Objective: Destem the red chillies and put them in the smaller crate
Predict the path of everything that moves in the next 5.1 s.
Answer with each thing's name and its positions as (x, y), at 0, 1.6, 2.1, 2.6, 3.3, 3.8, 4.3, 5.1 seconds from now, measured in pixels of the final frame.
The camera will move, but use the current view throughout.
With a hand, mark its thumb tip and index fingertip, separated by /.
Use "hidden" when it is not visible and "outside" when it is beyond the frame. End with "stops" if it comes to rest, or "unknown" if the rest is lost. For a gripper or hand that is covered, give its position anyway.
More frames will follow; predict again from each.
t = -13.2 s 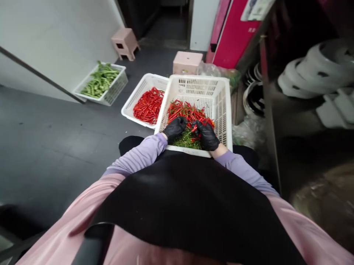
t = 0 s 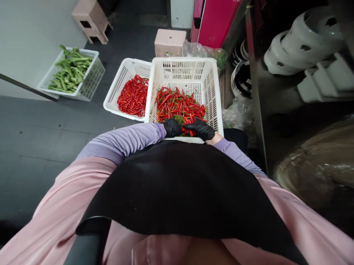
handful of red chillies: (189, 132) (182, 117) hidden hidden hidden hidden hidden hidden
handful of red chillies: hidden hidden hidden hidden (188, 120) (190, 121) (202, 111) (201, 116)
left hand: (175, 131)/(174, 135) (169, 132)/(171, 130) (168, 133)/(170, 133) (193, 125)/(195, 122) (191, 116)/(187, 114) (188, 119)/(184, 119) unknown
right hand: (183, 125)/(184, 123) (179, 122)/(176, 116) (138, 47)/(140, 55) (199, 121)/(197, 121) (185, 120)/(186, 120) (186, 113)/(188, 118) (197, 106)/(199, 111) (190, 115)/(197, 121)

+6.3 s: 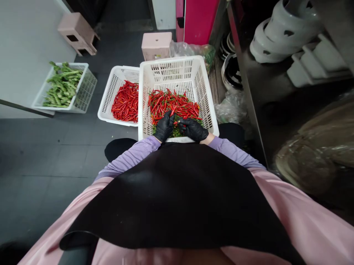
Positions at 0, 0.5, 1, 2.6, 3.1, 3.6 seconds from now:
handful of red chillies: (184, 124) (190, 121) (195, 119) (187, 117) (194, 116) (199, 116)
left hand: (173, 116)/(173, 113) (187, 113)/(188, 113) (188, 112)/(190, 113) (184, 116)/(175, 122) (190, 122)/(184, 129) (180, 119)/(181, 118)

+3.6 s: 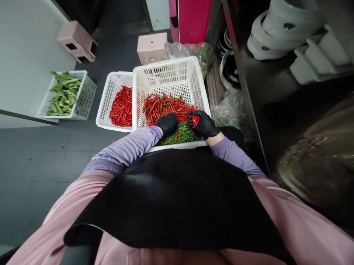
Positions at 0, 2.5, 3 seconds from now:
handful of red chillies: (195, 121) (182, 120) hidden
right hand: (188, 111)/(190, 114) (172, 121)/(176, 124) unknown

